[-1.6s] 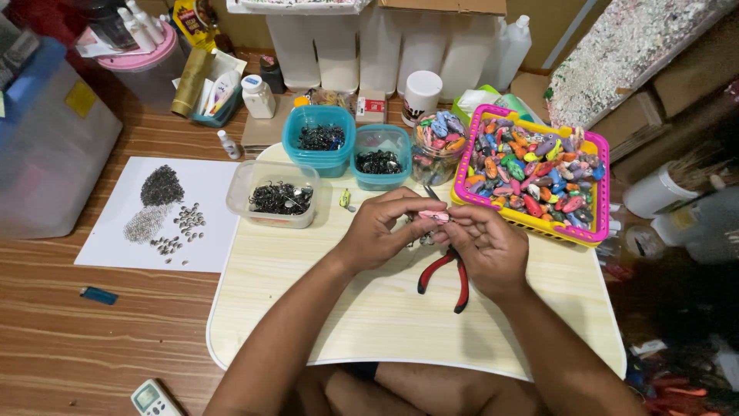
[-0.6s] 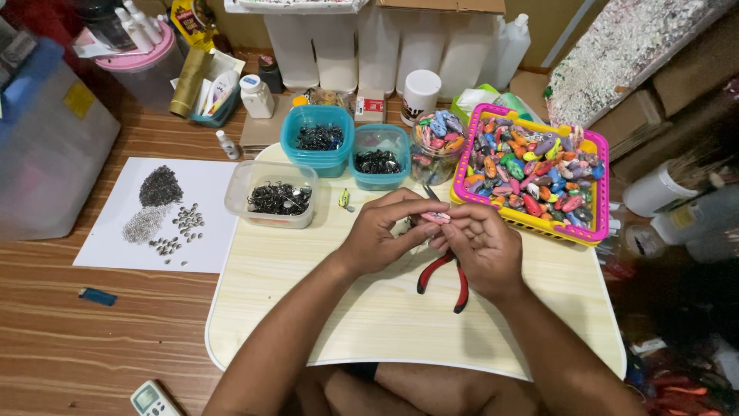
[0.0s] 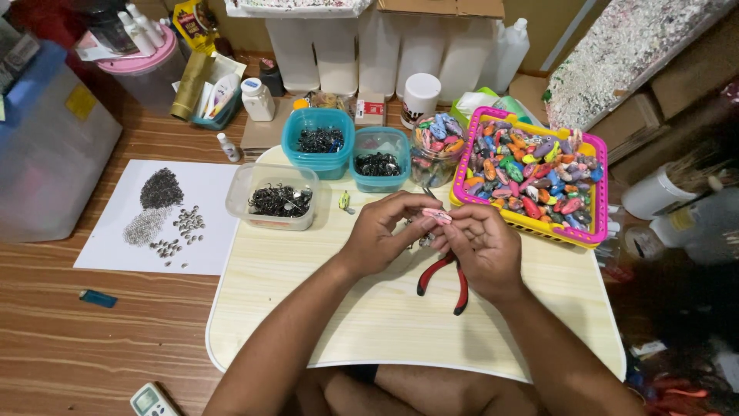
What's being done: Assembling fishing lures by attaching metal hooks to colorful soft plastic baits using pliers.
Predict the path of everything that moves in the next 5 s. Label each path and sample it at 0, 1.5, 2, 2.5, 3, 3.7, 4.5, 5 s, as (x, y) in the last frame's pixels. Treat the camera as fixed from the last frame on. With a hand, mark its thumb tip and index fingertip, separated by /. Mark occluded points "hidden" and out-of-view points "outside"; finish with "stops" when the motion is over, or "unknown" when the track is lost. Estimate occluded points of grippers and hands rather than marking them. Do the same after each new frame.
left hand: (434, 223)/(439, 203) (436, 221)/(432, 206) (435, 222)/(432, 206) (432, 214)/(432, 197) (429, 212)/(433, 192) (404, 193)/(427, 191) (395, 188)/(420, 186) (431, 216)/(428, 178)
right hand: (449, 228)/(453, 212) (438, 230)/(441, 216) (439, 233)/(443, 212) (441, 230)/(448, 209) (436, 234)/(450, 218) (434, 236)/(451, 225) (438, 229)/(451, 216) (435, 227)/(449, 210)

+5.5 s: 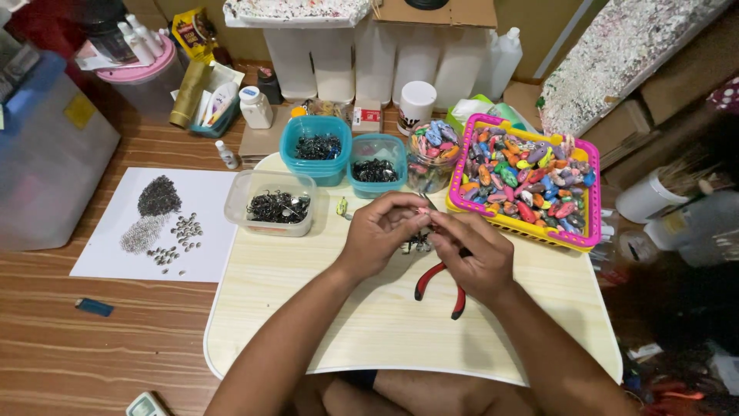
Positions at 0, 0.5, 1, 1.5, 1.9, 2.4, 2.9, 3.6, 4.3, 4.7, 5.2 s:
pink patterned bait: (426, 216) (426, 213) (412, 209) (380, 210) (371, 219) (360, 230) hidden hidden hidden hidden hidden
left hand: (429, 219)/(427, 198) (422, 213)/(420, 197) (408, 209)/(408, 196) (381, 214)/(382, 205) (403, 252)/(395, 251) (408, 264)/(402, 263) (408, 230)/(402, 228) (406, 230)/(407, 228) (407, 232)/(413, 217) (413, 232)/(420, 221) (411, 225)/(421, 217)
right hand: (430, 234)/(432, 214) (436, 233)/(438, 213) (435, 230)/(441, 211) (465, 212)/(462, 201) (448, 234)/(441, 226) (429, 249)/(421, 233) (448, 219)/(436, 218) (423, 233)/(414, 224) (412, 241)/(416, 218) (423, 236)/(422, 218) (420, 237)/(418, 216)

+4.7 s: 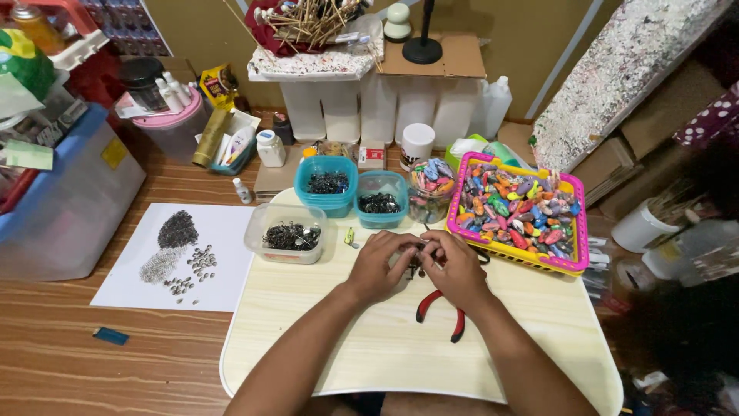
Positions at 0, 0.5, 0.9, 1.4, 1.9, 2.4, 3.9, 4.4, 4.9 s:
left hand: (414, 250)/(420, 240) (412, 244)/(421, 237) (412, 246)/(424, 240) (414, 249)/(425, 244) (414, 246)/(419, 238) (413, 243)/(417, 235) (417, 245)/(423, 238) (419, 252)/(416, 235) (417, 245)/(410, 227)
right hand: (424, 256)/(422, 239) (421, 257)/(419, 237) (425, 252)/(427, 245) (430, 247)/(427, 243) (432, 237)/(430, 234) (431, 242)/(428, 237) stops

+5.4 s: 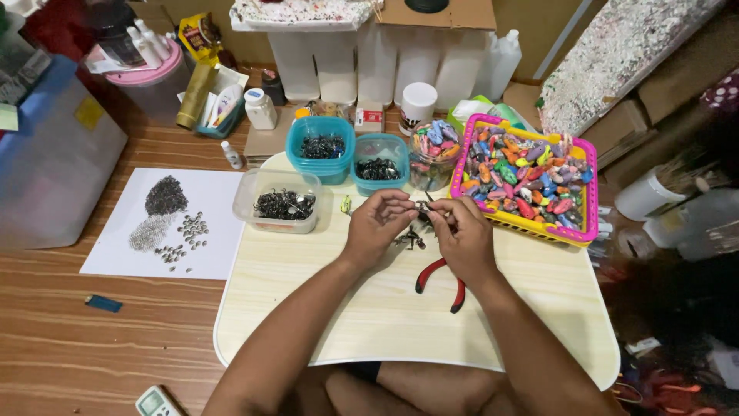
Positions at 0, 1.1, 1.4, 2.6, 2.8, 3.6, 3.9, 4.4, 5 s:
small metal hook clasp: (421, 208) (431, 202) (436, 206) (433, 210) (428, 210) (425, 208) (425, 212) (427, 211) (436, 211)
left hand: (419, 215)/(408, 195) (423, 225)/(423, 210) (431, 229)/(429, 210) (432, 227)/(433, 205) (426, 222)/(426, 200) (420, 215)/(420, 202) (423, 216)/(417, 205) (424, 218)/(419, 199) (420, 225)/(427, 211)
right hand: (431, 214)/(431, 208) (434, 212)/(438, 200) (437, 210)/(442, 194) (435, 211)/(443, 193) (433, 213)/(440, 194) (435, 212)/(440, 195) (434, 212)/(437, 197) (433, 216)/(435, 203) (440, 216)/(451, 207)

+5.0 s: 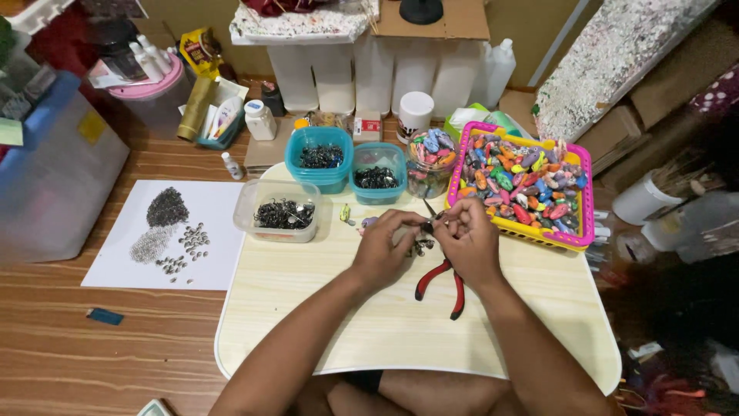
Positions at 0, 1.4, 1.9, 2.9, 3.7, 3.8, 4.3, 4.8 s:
small metal hook clasp: (434, 220) (415, 221) (416, 220) (408, 222) stops
left hand: (418, 233)/(425, 219) (419, 228)/(414, 230) (413, 217)/(405, 203) (403, 213)/(407, 201) stops
right hand: (438, 224)/(449, 215) (419, 231)/(422, 227) (421, 231)/(424, 230) (433, 239)/(418, 239) stops

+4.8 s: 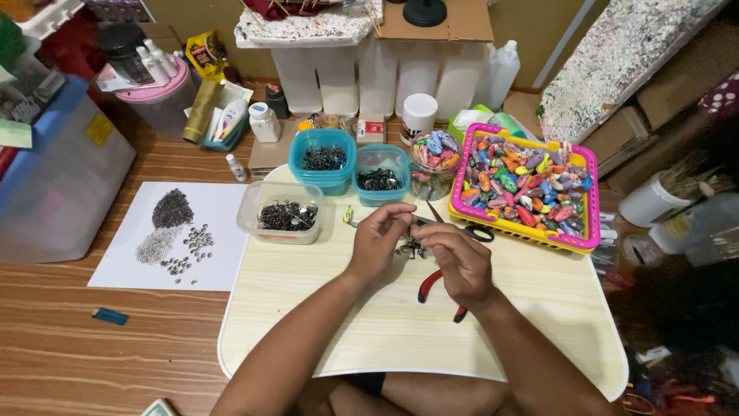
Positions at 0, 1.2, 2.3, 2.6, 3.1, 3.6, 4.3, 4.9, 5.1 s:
small metal hook clasp: (413, 222) (420, 218) (427, 222) (414, 220) (416, 221) (419, 221) (423, 230) (431, 230) (429, 222)
pink and white bait: hidden hidden hidden hidden hidden hidden hidden (492, 183) (453, 207)
left hand: (407, 219)/(413, 207) (411, 216)/(416, 216) (427, 228)/(427, 226) (409, 215)/(412, 216) (410, 216)/(404, 217) (415, 219)/(414, 211) (421, 234)/(429, 229) (430, 240)/(439, 228) (430, 232)/(433, 215)
right hand: (433, 243)/(418, 244) (430, 225)/(427, 218) (430, 225)/(428, 220) (438, 219)/(442, 213) (536, 193)/(538, 183) (510, 196)/(512, 190) (501, 193)/(506, 193) (501, 191)/(502, 192) (464, 211)/(464, 211)

